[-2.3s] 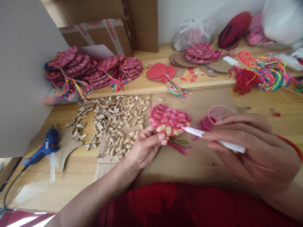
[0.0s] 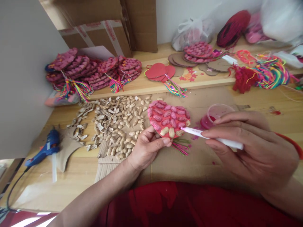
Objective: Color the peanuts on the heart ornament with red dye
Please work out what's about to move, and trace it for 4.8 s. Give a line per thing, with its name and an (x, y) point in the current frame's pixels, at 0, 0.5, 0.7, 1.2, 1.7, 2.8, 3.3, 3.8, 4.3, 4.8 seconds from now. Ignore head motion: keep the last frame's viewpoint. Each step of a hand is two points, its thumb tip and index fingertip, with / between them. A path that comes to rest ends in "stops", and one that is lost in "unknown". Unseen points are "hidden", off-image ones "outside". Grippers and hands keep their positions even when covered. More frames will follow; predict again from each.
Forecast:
white marker with pink tip: (212, 137) (208, 140) (209, 138) (216, 135) (220, 132) (220, 133) (250, 113) (226, 115) (231, 115) (241, 113)
right hand: (206, 138)/(207, 133) (201, 140)/(202, 133) (203, 140)/(203, 134) (209, 137)/(209, 132) (214, 134)/(214, 130) (214, 135)/(215, 131) (248, 109)/(252, 108) (224, 111)/(225, 111) (228, 111)/(230, 110) (234, 110)/(239, 109)

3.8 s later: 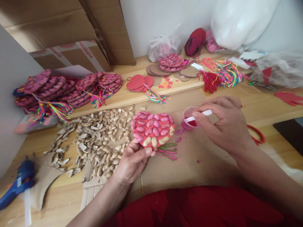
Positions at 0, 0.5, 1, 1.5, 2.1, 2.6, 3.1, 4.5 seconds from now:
white marker with pink tip: (197, 116) (202, 115) (207, 113) (209, 116) (200, 131) (196, 133) (198, 135) (193, 140)
right hand: (195, 113)/(197, 112) (198, 113)/(200, 111) (202, 111)/(206, 109) (206, 114)/(210, 112) (196, 131)/(194, 129) (192, 132)/(191, 131) (193, 134)/(191, 133) (186, 144)/(187, 139)

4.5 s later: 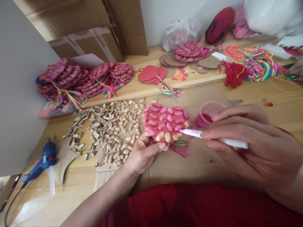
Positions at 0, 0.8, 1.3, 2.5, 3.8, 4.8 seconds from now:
white marker with pink tip: (214, 138) (220, 132) (213, 140) (223, 129) (220, 132) (221, 129)
right hand: (205, 142)/(207, 137) (217, 133)/(216, 131) (209, 142)/(208, 137) (215, 132)/(215, 128) stops

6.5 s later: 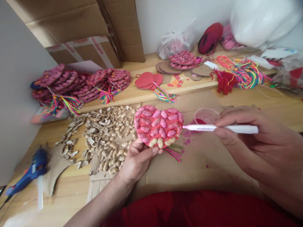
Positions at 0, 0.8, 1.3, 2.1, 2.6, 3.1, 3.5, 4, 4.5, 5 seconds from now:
white marker with pink tip: (220, 128) (222, 130) (217, 133) (214, 117) (213, 117) (211, 129) (209, 141) (204, 141) (206, 141) (202, 141)
right hand: (216, 129)/(218, 125) (216, 133)/(213, 126) (214, 136)/(212, 132) (211, 116)/(210, 115) (209, 116)/(210, 115) unknown

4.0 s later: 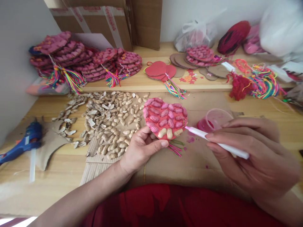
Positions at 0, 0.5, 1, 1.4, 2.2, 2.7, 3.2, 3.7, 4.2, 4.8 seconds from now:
white marker with pink tip: (217, 142) (219, 142) (214, 141) (214, 141) (219, 138) (217, 139) (222, 135) (227, 136) (222, 134) (218, 137)
left hand: (169, 143)/(165, 130) (169, 143)/(165, 130) (168, 140)/(165, 129) (168, 138)/(163, 129) (166, 137)/(162, 129) (167, 138)/(163, 129) (166, 137)/(162, 129) (164, 138)/(160, 130) (166, 138)/(162, 130) (169, 142)/(164, 135)
right hand: (207, 143)/(209, 138) (208, 142)/(210, 138) (207, 143)/(209, 138) (209, 143)/(210, 138) (212, 140)/(212, 135) (209, 139)/(211, 136) (214, 137)/(216, 133) (219, 138)/(222, 134) (217, 138)/(219, 132) (211, 139)/(213, 135)

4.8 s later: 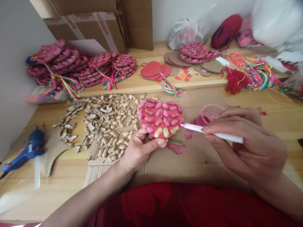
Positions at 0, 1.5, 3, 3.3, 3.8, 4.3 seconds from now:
peanut-covered heart ornament with tassel: (160, 118) (168, 122) (169, 123) (169, 122) (166, 121) (167, 121)
white marker with pink tip: (212, 132) (205, 131) (209, 129) (206, 131) (206, 132) (219, 129)
left hand: (166, 141)/(161, 134) (172, 148)/(172, 141) (171, 150)/(170, 142) (171, 150)/(170, 142) (171, 147)/(170, 137) (171, 147)/(170, 136)
right hand: (207, 135)/(207, 131) (200, 134)/(199, 130) (205, 132)/(202, 127) (201, 135)/(200, 130) (203, 135)/(201, 130) (210, 133)/(212, 127)

